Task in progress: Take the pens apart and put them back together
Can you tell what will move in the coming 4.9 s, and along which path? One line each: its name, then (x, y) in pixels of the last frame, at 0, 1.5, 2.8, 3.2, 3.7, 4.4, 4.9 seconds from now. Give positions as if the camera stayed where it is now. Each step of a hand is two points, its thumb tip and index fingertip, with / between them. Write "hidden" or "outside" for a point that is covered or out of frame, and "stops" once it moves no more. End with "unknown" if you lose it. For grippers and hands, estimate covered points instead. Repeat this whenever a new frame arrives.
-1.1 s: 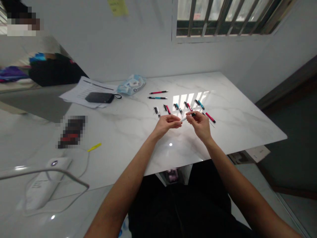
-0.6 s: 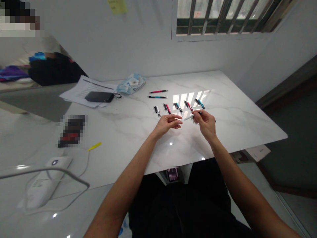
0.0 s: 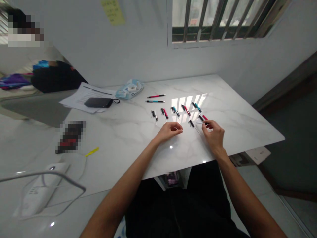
white pen barrel: (202, 124) (196, 127) hidden (196, 128) stops
blue pen barrel: (155, 102) (155, 102) (157, 117) (161, 121) (161, 120) (163, 120) (162, 128)
black pen grip section: (161, 102) (161, 102) (159, 115) (164, 119) (164, 118) (164, 118) (163, 121)
left hand: (183, 131)/(182, 131) (185, 119)/(182, 119) (161, 116)/(158, 121) (166, 120)/(162, 124) (165, 118)/(162, 123) (165, 117)/(163, 128) (163, 118)/(166, 131)
right hand: (204, 125)/(203, 123) (198, 128)/(197, 127) (174, 118)/(183, 126) (163, 111)/(173, 120) (165, 114)/(170, 119) (164, 115)/(166, 112) (164, 117)/(166, 112)

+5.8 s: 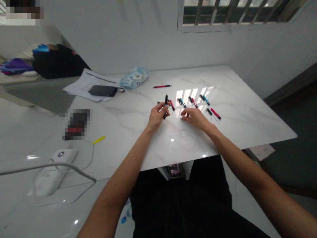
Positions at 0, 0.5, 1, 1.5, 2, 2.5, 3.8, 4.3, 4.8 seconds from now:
blue pen barrel: (165, 110) (169, 110) (170, 116) stops
black pen grip section: (166, 99) (175, 105) (174, 104) (172, 103) (172, 103) (173, 103) (179, 81) (189, 114) (184, 118)
left hand: (170, 106)/(170, 105) (176, 112)/(171, 112) stops
right hand: (183, 118)/(181, 117) (164, 105)/(177, 111) (168, 108)/(173, 108) (170, 108)/(169, 101) (170, 109)/(169, 100) (170, 110)/(170, 99) (176, 81)/(179, 69) (189, 115)/(186, 110) (182, 115)/(181, 113)

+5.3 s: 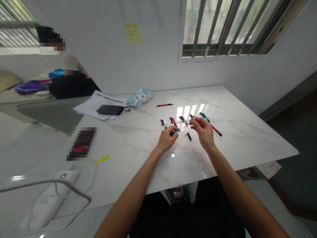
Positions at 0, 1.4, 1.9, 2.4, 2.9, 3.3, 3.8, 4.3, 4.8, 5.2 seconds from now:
blue pen barrel: (175, 132) (180, 135) (181, 132) (186, 137) (193, 138) (198, 132) (197, 141) (192, 139) (192, 140) (194, 142)
thin pen refill: (186, 128) (195, 143) (198, 145) (198, 145) (198, 145) (198, 145) (198, 145) hidden hidden hidden
left hand: (178, 133)/(180, 132) (186, 136)/(184, 135) (184, 134)/(187, 133) (185, 130)/(185, 127) (191, 144)/(189, 141) (189, 144)/(188, 142) (188, 146)/(189, 145) (189, 143)/(190, 143) (181, 124)/(179, 124) (168, 109)/(167, 104)
right hand: (191, 121)/(190, 122) (193, 145)/(190, 139) (193, 145)/(191, 141) (189, 144)/(193, 143) (199, 135)/(199, 132) (204, 137)/(206, 136) (202, 146)/(201, 145) (197, 144)/(195, 143) (197, 143)/(196, 143) (195, 146)/(194, 146)

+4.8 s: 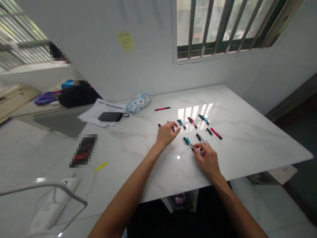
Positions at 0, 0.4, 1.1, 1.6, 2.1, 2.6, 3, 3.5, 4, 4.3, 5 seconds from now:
red pen barrel: (162, 108) (162, 110) (157, 130) (164, 134) (167, 134) (166, 134) (166, 134) (160, 130) (161, 130) (171, 137) (172, 137)
black pen grip section: (168, 107) (168, 109) (161, 126) (169, 131) (172, 131) (171, 131) (171, 131) (162, 124) (165, 123) (175, 133) (175, 129)
left hand: (179, 128)/(176, 128) (166, 112)/(165, 107) (159, 127)/(161, 127) (169, 133)/(169, 134) (173, 132)/(171, 136) (171, 131)/(169, 135) (170, 130)/(170, 136) (162, 128)/(164, 130) (166, 129)/(165, 130) (172, 135)/(171, 139) (179, 136)/(174, 139)
right hand: (195, 148)/(194, 148) (192, 152)/(191, 151) (190, 154)/(190, 152) (171, 127)/(181, 135) (175, 131)/(179, 134) (175, 131)/(174, 131) (176, 129)/(177, 125) (175, 142)/(171, 141) (171, 140)/(178, 137) (172, 133)/(187, 136) (173, 134)/(174, 129)

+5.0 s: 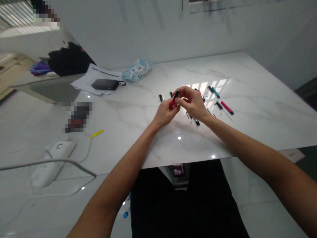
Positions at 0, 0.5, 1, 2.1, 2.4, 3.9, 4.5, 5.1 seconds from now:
red pen barrel: (172, 104) (172, 105) (172, 105) (172, 106) (161, 99) (158, 98) (159, 99) (170, 104)
black pen grip section: (176, 95) (176, 95) (176, 96) (191, 77) (179, 97) (176, 115) stops
thin pen refill: hidden hidden hidden (177, 95) (160, 87) (156, 85) (158, 85) (185, 82)
left hand: (180, 106)/(174, 110) (179, 109)/(171, 109) (178, 110)/(172, 110) (182, 111)/(172, 111) (172, 97)/(162, 104) (169, 93)/(160, 103) (172, 99)/(161, 103) (177, 107)/(172, 108)
right hand: (173, 100)/(175, 96) (174, 102)/(170, 87) (174, 103)/(170, 85) (185, 81)/(188, 66) (178, 101)/(175, 95) (178, 121)/(169, 103) (173, 111)/(170, 104) (180, 87)/(177, 89)

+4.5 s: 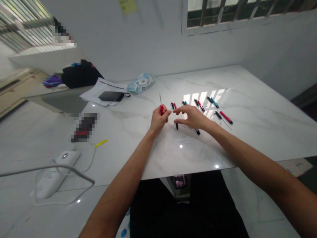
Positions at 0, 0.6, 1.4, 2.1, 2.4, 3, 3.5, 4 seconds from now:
red pen barrel: (162, 110) (172, 114) (154, 108) (167, 119) (167, 121) (168, 111) (176, 112) (178, 106)
thin pen refill: (161, 99) (185, 97) (181, 111) (182, 127) (183, 131) stops
left hand: (174, 110)/(163, 114) (178, 117)/(174, 119) (169, 107)/(165, 108) (174, 127)/(170, 126) (172, 125)/(172, 127) (170, 102)/(177, 108) (175, 105)/(171, 102) (174, 107)/(171, 107)
right hand: (174, 121)/(172, 114) (181, 99)/(179, 101) (180, 117)/(178, 112) (183, 120)/(180, 122) (185, 123)/(181, 126) (173, 119)/(174, 114) (176, 114)/(176, 111) (178, 107)/(178, 101)

